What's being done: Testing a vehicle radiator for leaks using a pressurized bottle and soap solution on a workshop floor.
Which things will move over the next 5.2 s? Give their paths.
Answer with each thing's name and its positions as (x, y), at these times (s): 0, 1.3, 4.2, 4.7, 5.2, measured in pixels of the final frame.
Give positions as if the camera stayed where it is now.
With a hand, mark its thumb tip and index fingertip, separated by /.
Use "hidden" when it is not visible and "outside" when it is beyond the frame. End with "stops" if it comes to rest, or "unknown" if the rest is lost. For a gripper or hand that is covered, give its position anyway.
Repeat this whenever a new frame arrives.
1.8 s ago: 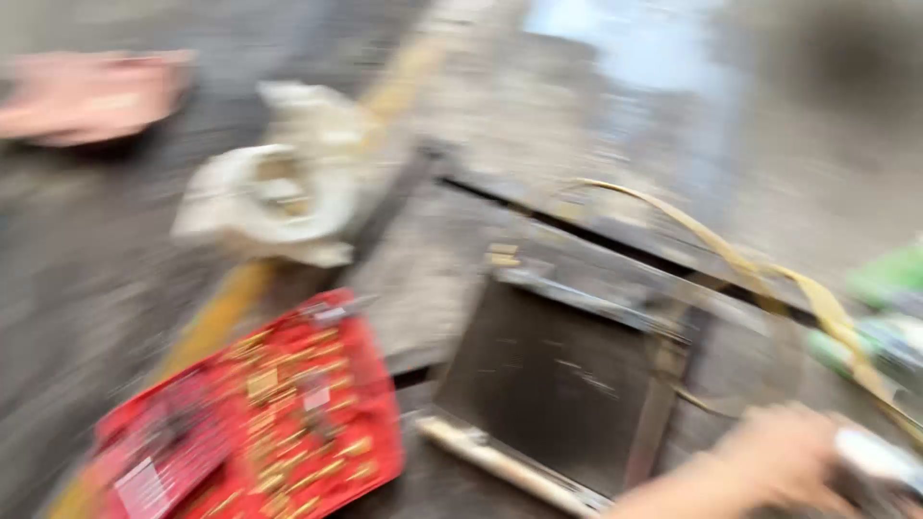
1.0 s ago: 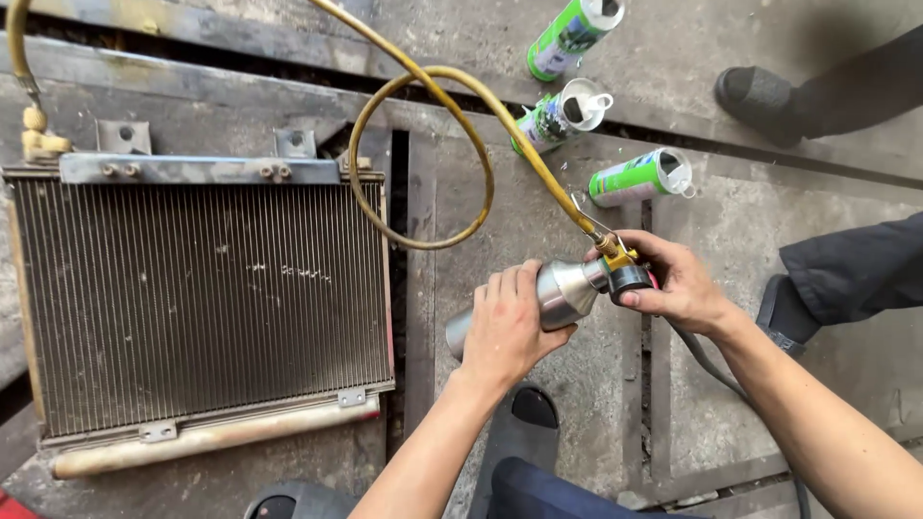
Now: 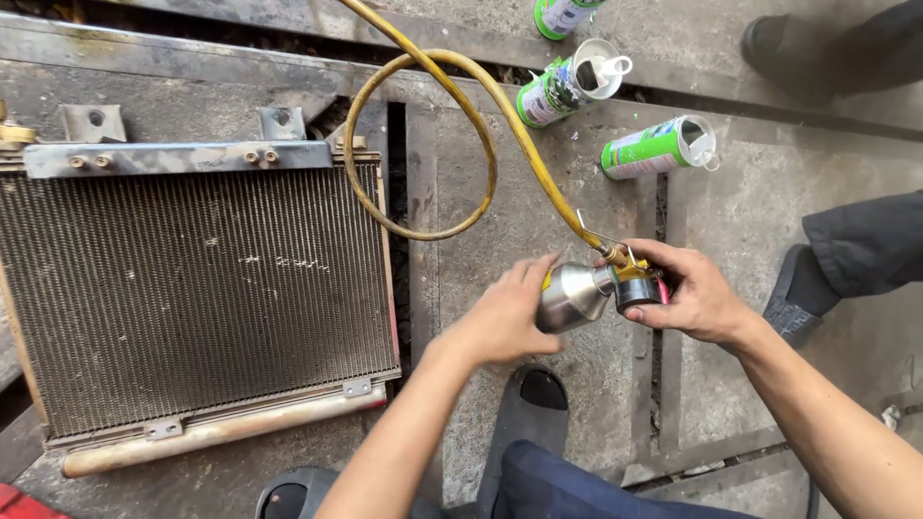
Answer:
silver pressure bottle with yellow label, gauge and hose: (562, 300) (566, 297) hidden hidden (556, 382)
left hand: (557, 346)/(548, 253) (591, 331)/(553, 263) unknown

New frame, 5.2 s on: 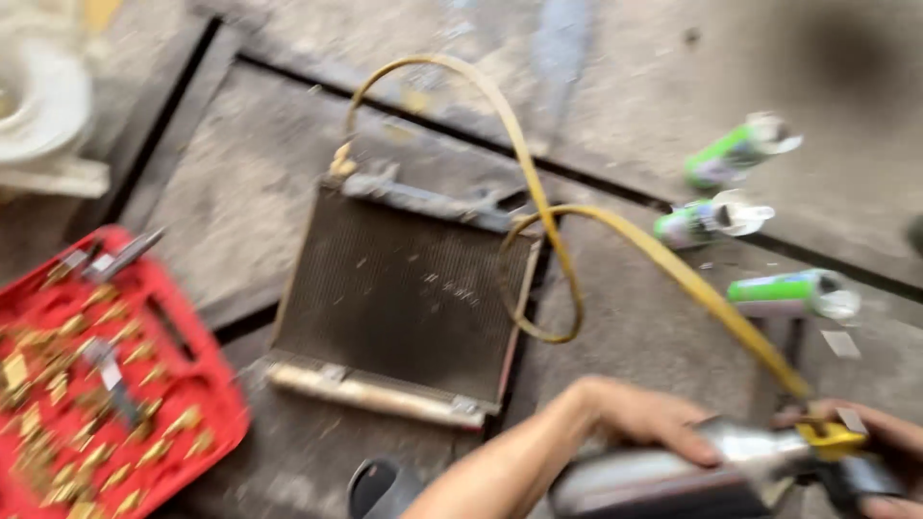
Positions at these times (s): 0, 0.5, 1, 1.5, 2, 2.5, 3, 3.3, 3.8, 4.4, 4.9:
silver pressure bottle with yellow label, gauge and hose: (692, 473) (723, 440) (724, 446) (723, 443) (719, 429) (736, 427) (743, 403) (729, 399) (733, 387) (706, 363) (715, 345)
left hand: (715, 465)/(744, 454) (718, 436)/(737, 411) (722, 447)/(745, 391) (754, 439)/(756, 378) (739, 447)/(734, 363) (775, 465)/(735, 373) (754, 455)/(739, 360) (734, 447)/(733, 360) (738, 427)/(742, 343) (507, 207)/(498, 212) (415, 208)/(391, 192)
right hand: (875, 476)/(834, 392) (862, 479)/(848, 381) (872, 477)/(853, 393) (872, 467)/(844, 394) (840, 441)/(835, 379) (874, 433)/(842, 373) (801, 427)/(807, 364) (794, 456)/(794, 362) (774, 442)/(797, 361) (755, 416)/(785, 362) (780, 397)/(783, 359)

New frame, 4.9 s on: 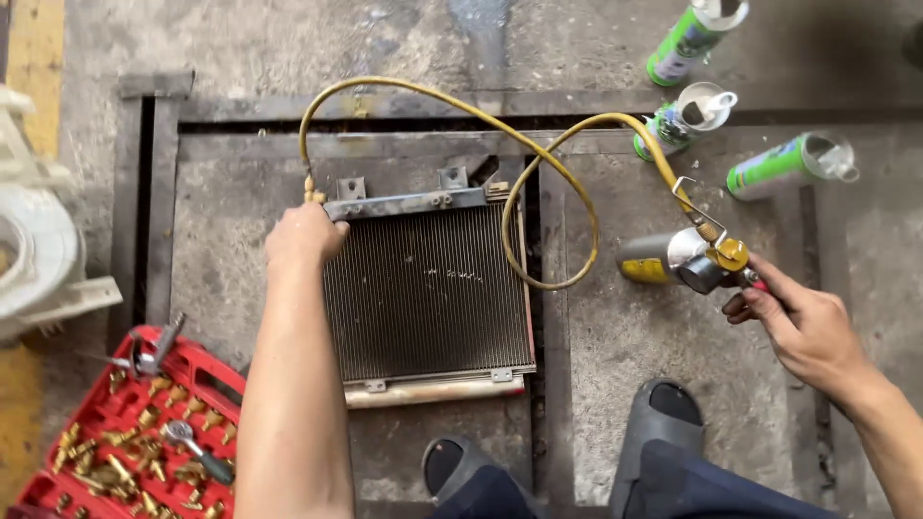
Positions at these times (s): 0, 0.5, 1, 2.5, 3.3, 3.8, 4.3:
silver pressure bottle with yellow label, gauge and hose: (675, 259) (661, 259) (660, 256) (650, 261) stops
left hand: (346, 227)/(319, 219) (356, 239)/(333, 229) (343, 248)/(315, 247) (348, 253)/(325, 258) (360, 254)/(339, 259) stops
right hand: (746, 292)/(742, 252) (726, 282)/(732, 250) (723, 272)/(728, 264) (708, 281)/(713, 264) stops

